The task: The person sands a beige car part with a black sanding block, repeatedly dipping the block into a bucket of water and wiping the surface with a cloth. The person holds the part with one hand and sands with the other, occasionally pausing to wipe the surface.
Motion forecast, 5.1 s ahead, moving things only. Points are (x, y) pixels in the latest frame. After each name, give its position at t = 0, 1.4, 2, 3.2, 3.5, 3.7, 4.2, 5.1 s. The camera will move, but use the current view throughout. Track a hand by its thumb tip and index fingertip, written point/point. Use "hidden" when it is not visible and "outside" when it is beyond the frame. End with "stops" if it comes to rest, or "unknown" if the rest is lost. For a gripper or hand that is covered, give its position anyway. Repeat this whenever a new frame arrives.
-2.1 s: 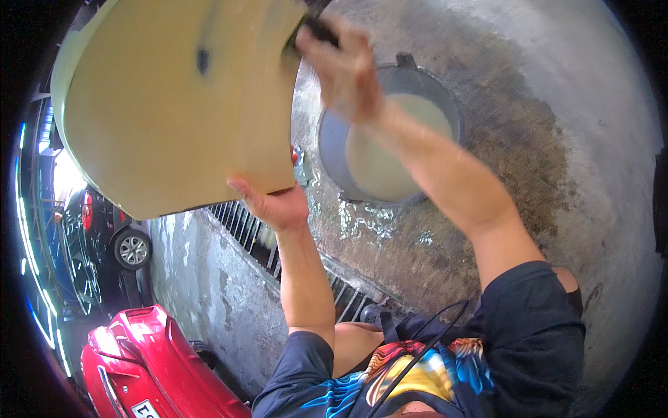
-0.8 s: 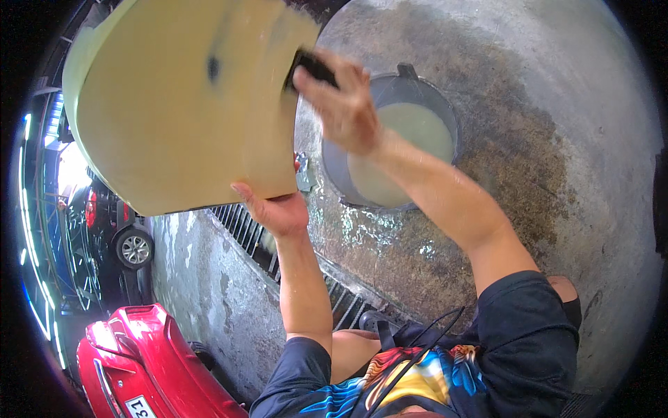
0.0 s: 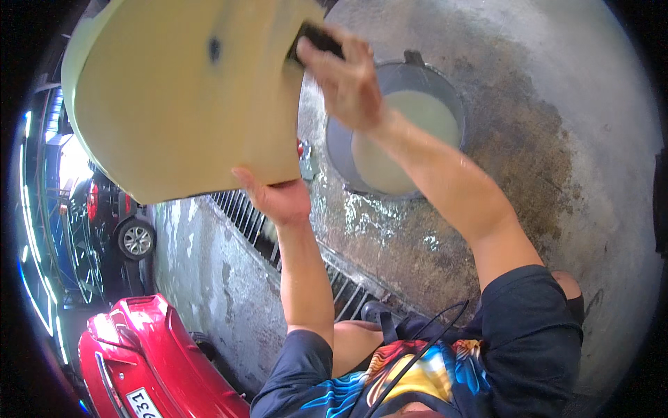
black sanding block: (315, 44) (365, 96) (367, 84) (392, 120) hidden hidden hidden hidden
yellow cloth: hidden (415, 144) hidden hidden hidden hidden hidden (382, 140)
left hand: (226, 173)/(246, 131) (185, 353)/(184, 303) unknown
right hand: (314, 76)/(301, 55) (371, 110)/(354, 95) (383, 111)/(364, 95) (395, 116)/(387, 110) (417, 120)/(409, 113) (418, 114)/(408, 107) (402, 129)/(395, 118) (400, 131)/(396, 122)

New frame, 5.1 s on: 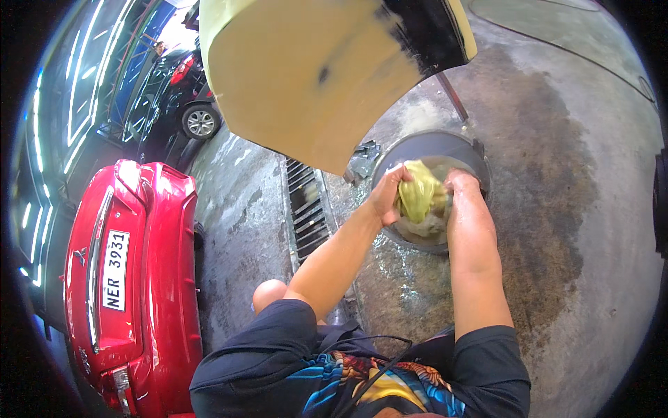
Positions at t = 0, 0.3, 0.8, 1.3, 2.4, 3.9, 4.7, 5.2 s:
black sanding block: hidden hidden (440, 177) (431, 175) (439, 174) (457, 168) (451, 172) (451, 169)
yellow cloth: (420, 190) (467, 184) (450, 12) (330, 144) (336, 141) hidden (448, 198) (448, 198)
left hand: (413, 176)/(426, 174) (465, 187)/(459, 162) (454, 31)/(448, 8) (322, 149)/(327, 146) (348, 164)/(347, 159) (390, 65)/(391, 22) (346, 185)/(347, 146) (411, 94)/(413, 48)
right hand: (447, 189)/(452, 180) (448, 196)/(452, 188) (444, 182)/(447, 176) (441, 180)/(442, 173) (447, 180)/(447, 172) (456, 178)/(453, 169) stops

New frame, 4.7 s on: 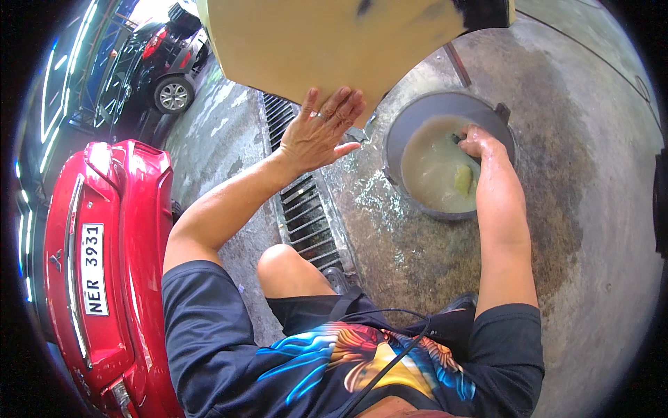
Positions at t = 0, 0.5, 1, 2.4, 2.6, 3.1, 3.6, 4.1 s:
black sanding block: (458, 138) (458, 134) (458, 136) hidden (446, 125) outside hidden hidden
left hand: (356, 146)/(362, 101) (444, 49)/(453, 2) (386, 109)/(383, 55) (354, 136)/(359, 94) (319, 158)/(308, 135) (276, 108)/(313, 101) (288, 96)/(318, 89) (286, 98)/(318, 82)
right hand: (465, 146)/(460, 135) (462, 144)/(459, 132) (463, 146)/(458, 133) (459, 144)/(456, 130) (448, 138)/(445, 121) outside outside outside

